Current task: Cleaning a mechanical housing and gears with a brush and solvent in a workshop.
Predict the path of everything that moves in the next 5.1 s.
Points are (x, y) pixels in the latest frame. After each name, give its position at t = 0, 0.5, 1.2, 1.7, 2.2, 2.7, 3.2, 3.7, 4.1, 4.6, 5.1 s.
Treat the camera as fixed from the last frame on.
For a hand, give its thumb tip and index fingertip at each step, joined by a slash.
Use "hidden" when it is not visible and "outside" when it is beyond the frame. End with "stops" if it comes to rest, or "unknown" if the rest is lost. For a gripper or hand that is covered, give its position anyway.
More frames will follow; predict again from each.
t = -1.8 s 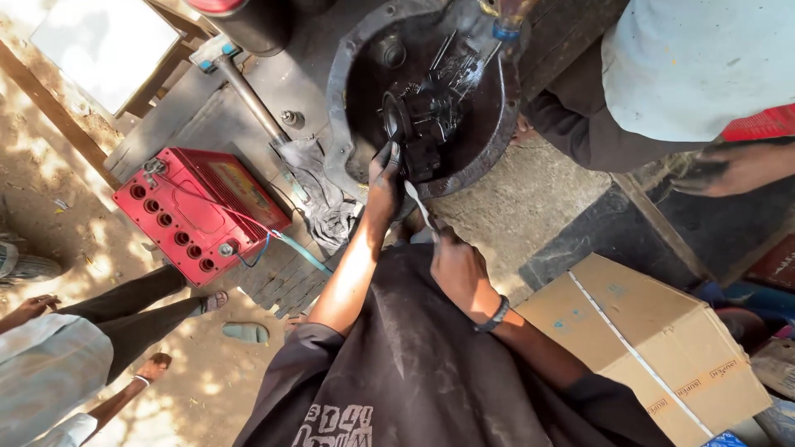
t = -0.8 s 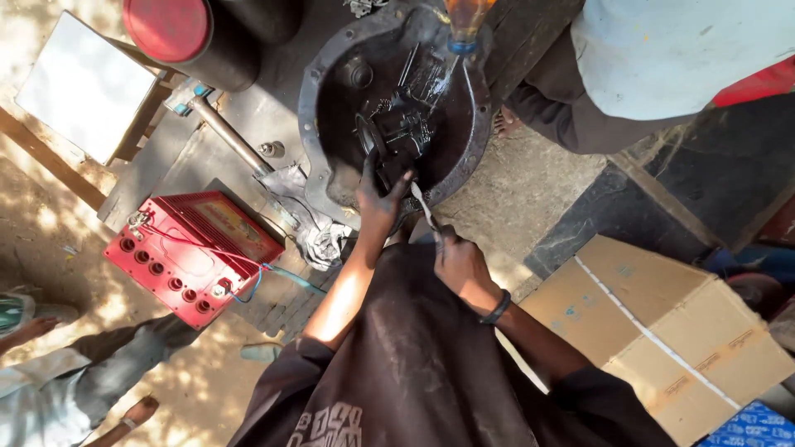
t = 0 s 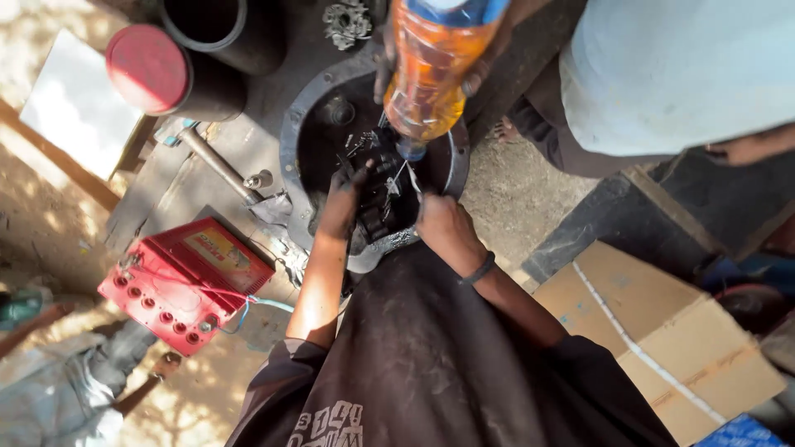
white toothbrush with dark handle: (416, 186) (430, 172) (426, 162) (425, 157) (429, 161) (428, 158) (428, 168) (420, 176) (420, 175) (410, 173) (415, 186)
black oily metal gear assembly: (375, 199) (381, 184) (374, 189) (370, 192) (377, 175) (384, 173) (383, 180) (377, 175) (372, 160) stops
left hand: (367, 167)/(372, 162) (377, 185)/(370, 164) (364, 198)/(361, 171) (338, 186)/(356, 185) (360, 207)/(376, 181) (409, 212)/(370, 173) (363, 207)/(361, 187) (350, 196)/(331, 169) (348, 174)/(341, 171) (340, 160)/(340, 162) (341, 156)/(363, 173)
right hand: (427, 208)/(430, 208) (446, 199)/(446, 198) (443, 199)/(444, 204) (439, 190)/(441, 193) (444, 189)/(449, 193) (445, 185)/(450, 188) (447, 195)/(451, 198) (441, 198)/(445, 204) (438, 201)/(446, 213) (427, 204)/(427, 201) (425, 203)/(429, 203)

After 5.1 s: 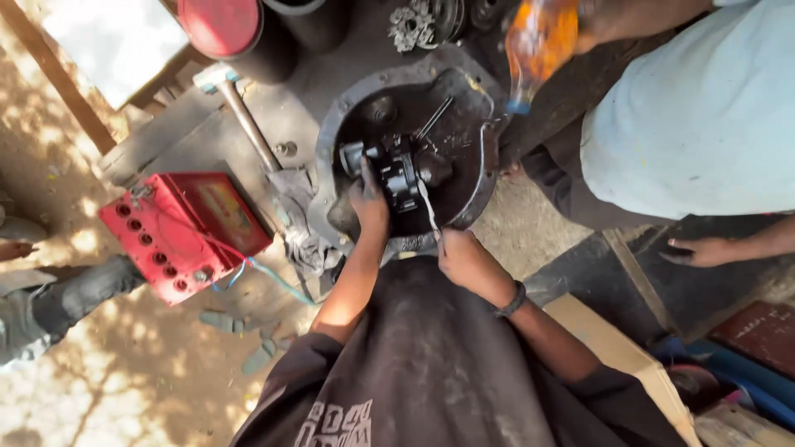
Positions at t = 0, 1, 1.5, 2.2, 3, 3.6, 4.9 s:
white toothbrush with dark handle: (431, 214) (426, 202) (429, 205) (409, 211) (407, 213) (395, 209) (398, 200)
black oily metal gear assembly: (396, 175) (395, 173) (399, 178) (391, 196) (394, 181) (403, 179) (396, 174)
left hand: (366, 161)/(380, 181) (360, 157)/(374, 178) (379, 182)/(382, 174) (358, 200)/(381, 188) (369, 192)/(393, 184) (366, 189)/(396, 176) (356, 185)/(390, 173)
right hand: (436, 233)/(440, 233) (434, 220)/(442, 229) (442, 232)/(449, 235) (436, 243)/(438, 245) (429, 221)/(439, 221) (407, 236)/(416, 234) (422, 219)/(426, 207)

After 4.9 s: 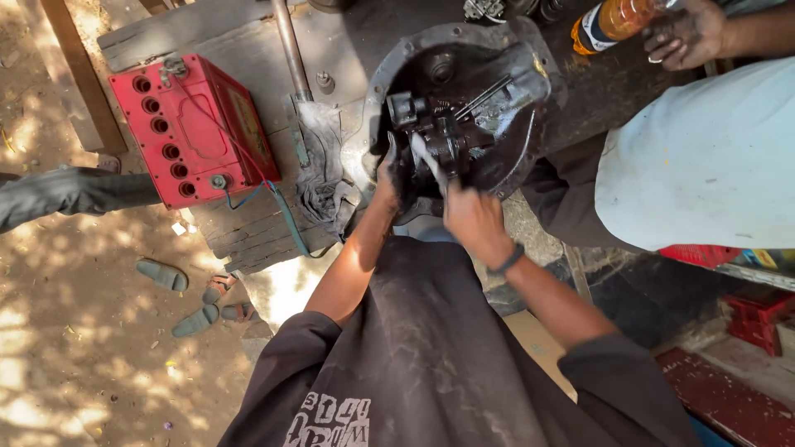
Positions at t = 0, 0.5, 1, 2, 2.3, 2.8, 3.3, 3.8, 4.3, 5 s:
white toothbrush with dark handle: (432, 165) (428, 156) (428, 153) (455, 198) (481, 188) (490, 189) (485, 193) (494, 164) (493, 185) (494, 204)
black oily metal gear assembly: (431, 143) (438, 138) (441, 135) (437, 133) (449, 133) (456, 139) (465, 141) (462, 144) (456, 153) (465, 158)
left hand: (390, 139)/(423, 140) (400, 139)/(433, 138) (402, 146)/(425, 136) (424, 153)/(427, 143) (436, 142)/(444, 137) (451, 113)/(455, 119) (486, 175)/(477, 153) (481, 181)/(473, 162) (495, 177)/(468, 181) (418, 149)/(446, 112)
right hand: (450, 191)/(456, 181) (450, 186)/(454, 178) (444, 181)/(449, 185) (464, 227)/(467, 232) (482, 216)/(487, 227) (492, 214)/(495, 224) (485, 199)/(483, 217) (492, 196)/(496, 194) (491, 202)/(490, 194) (501, 235)/(502, 232)

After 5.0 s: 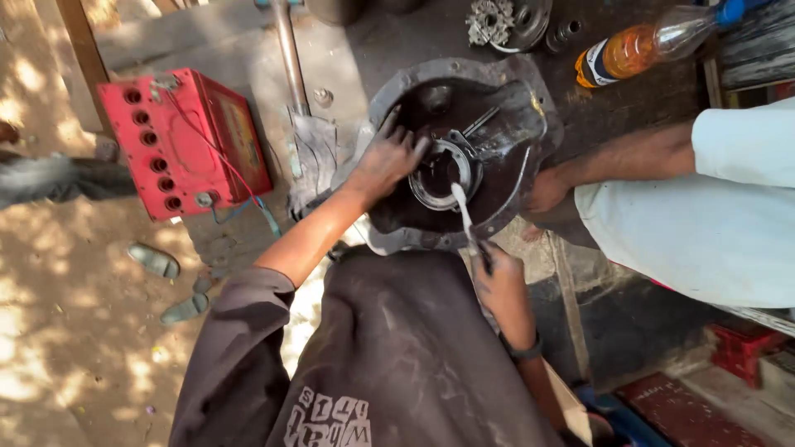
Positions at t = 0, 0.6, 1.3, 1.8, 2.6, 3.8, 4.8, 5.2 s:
white toothbrush with dark handle: (467, 221) (440, 201) (443, 219) (468, 158) (438, 188) (439, 181) (429, 213) (438, 182)
black oily metal gear assembly: (442, 173) (427, 182) (428, 172) (429, 186) (425, 168) (421, 169) (428, 176) (426, 166)
left hand: (396, 161)/(424, 127) (374, 211)/(402, 169) (396, 195)/(409, 175) (386, 215)/(410, 175) (393, 201)/(406, 177) (392, 201)/(408, 179) (386, 211)/(408, 178) (389, 202)/(407, 179)
right hand: (472, 252)/(473, 248) (449, 221)/(453, 214) (467, 238)/(454, 224) (485, 183)/(488, 183) (451, 215)/(454, 212) (451, 180)/(444, 178) (436, 230)/(437, 222) (434, 211)/(440, 217)

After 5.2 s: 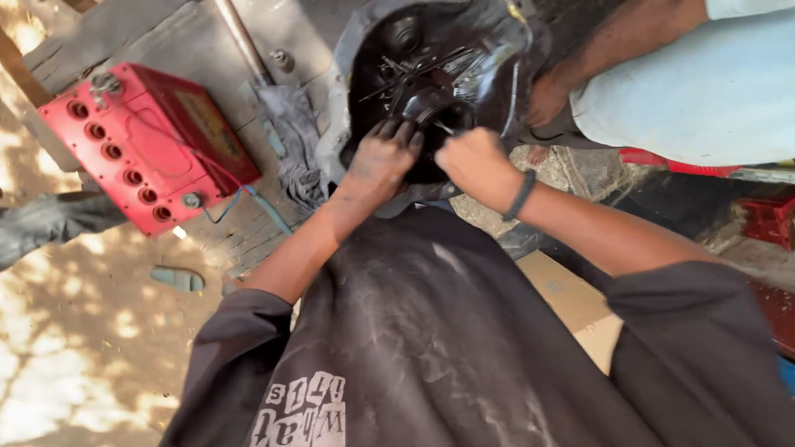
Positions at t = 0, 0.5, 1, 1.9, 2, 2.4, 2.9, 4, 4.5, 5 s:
white toothbrush with dark handle: (448, 130) (481, 93) (517, 126) (462, 141) (452, 132) (446, 127) (453, 166) (447, 160) (446, 163) (497, 149)
black oily metal gear assembly: (432, 117) (432, 126) (430, 126) (415, 126) (420, 127) (420, 134) (437, 133) (440, 120) (444, 125) (441, 134)
right hand: (451, 164)/(458, 168) (490, 109)/(497, 91) (543, 143)/(550, 133) (474, 174)/(486, 171) (464, 145)/(469, 143) (460, 137)/(468, 134) (466, 179)/(475, 184) (451, 162)/(454, 177) (451, 174)/(449, 176) (525, 168)/(519, 179)

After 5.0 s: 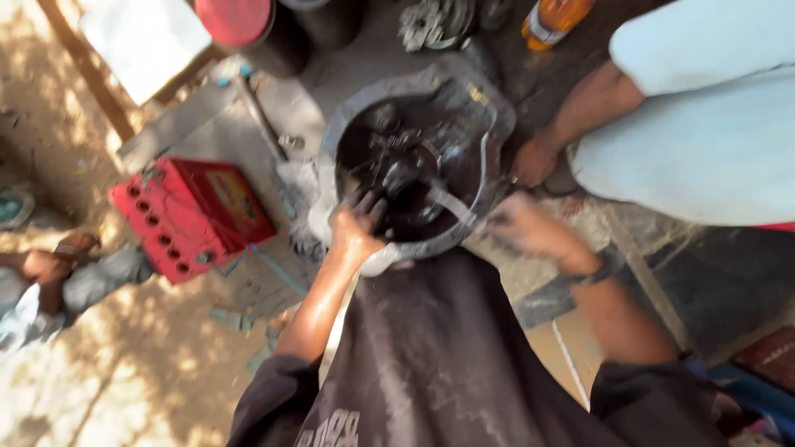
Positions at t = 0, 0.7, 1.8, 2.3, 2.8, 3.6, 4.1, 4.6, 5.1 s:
white toothbrush with dark handle: (457, 209) (463, 179) (403, 227) (421, 216) (415, 224) (417, 225) (398, 240) (464, 232) (461, 139)
left hand: (388, 233)/(381, 200) (384, 237)/(386, 203) (384, 218)/(380, 196) (387, 233)/(383, 198) (377, 235)/(383, 195) (389, 223)/(379, 192) (384, 214)/(376, 186) (370, 204)/(364, 179) (382, 217)/(368, 179)
right hand: (484, 226)/(481, 235) (472, 188)/(486, 187) (411, 226)/(411, 237) (427, 219)/(434, 232) (419, 227)/(426, 245) (424, 255)/(427, 236) (397, 269)/(404, 270) (456, 225)/(462, 235) (464, 172)/(467, 158)

